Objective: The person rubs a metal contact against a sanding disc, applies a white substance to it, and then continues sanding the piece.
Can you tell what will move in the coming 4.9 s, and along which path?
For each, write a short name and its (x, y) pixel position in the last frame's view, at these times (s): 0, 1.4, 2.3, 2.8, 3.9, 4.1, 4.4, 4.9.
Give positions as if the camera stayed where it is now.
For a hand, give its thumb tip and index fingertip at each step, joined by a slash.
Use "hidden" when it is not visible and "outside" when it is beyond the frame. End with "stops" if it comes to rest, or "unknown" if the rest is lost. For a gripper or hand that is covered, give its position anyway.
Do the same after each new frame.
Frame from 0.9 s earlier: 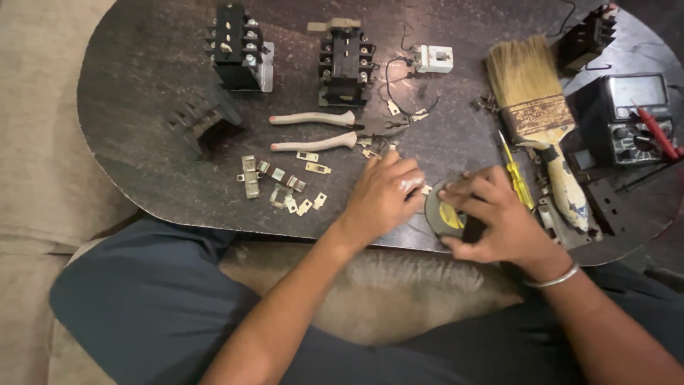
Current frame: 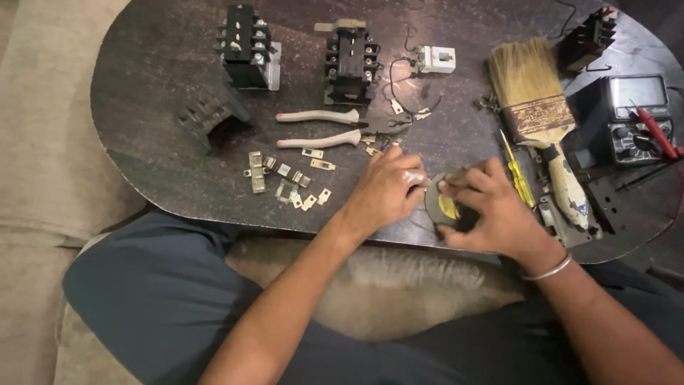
small flat metal contact with hole: (425, 183) (429, 189) (427, 187) (429, 186) (440, 181) (445, 180) (449, 181) (455, 181)
left hand: (423, 192)/(423, 187) (423, 194)/(420, 190) (421, 193)/(417, 190) (422, 192)/(417, 188) (433, 189)/(426, 169) (438, 189)/(435, 174) (439, 190)/(438, 177) (432, 217)/(433, 199)
right hand: (445, 232)/(442, 188) (460, 227)/(454, 184) (453, 242)/(442, 202) (453, 243)/(443, 204) (463, 199)/(459, 186) (465, 187)/(462, 180) (459, 192)/(455, 172) (462, 182)/(455, 175)

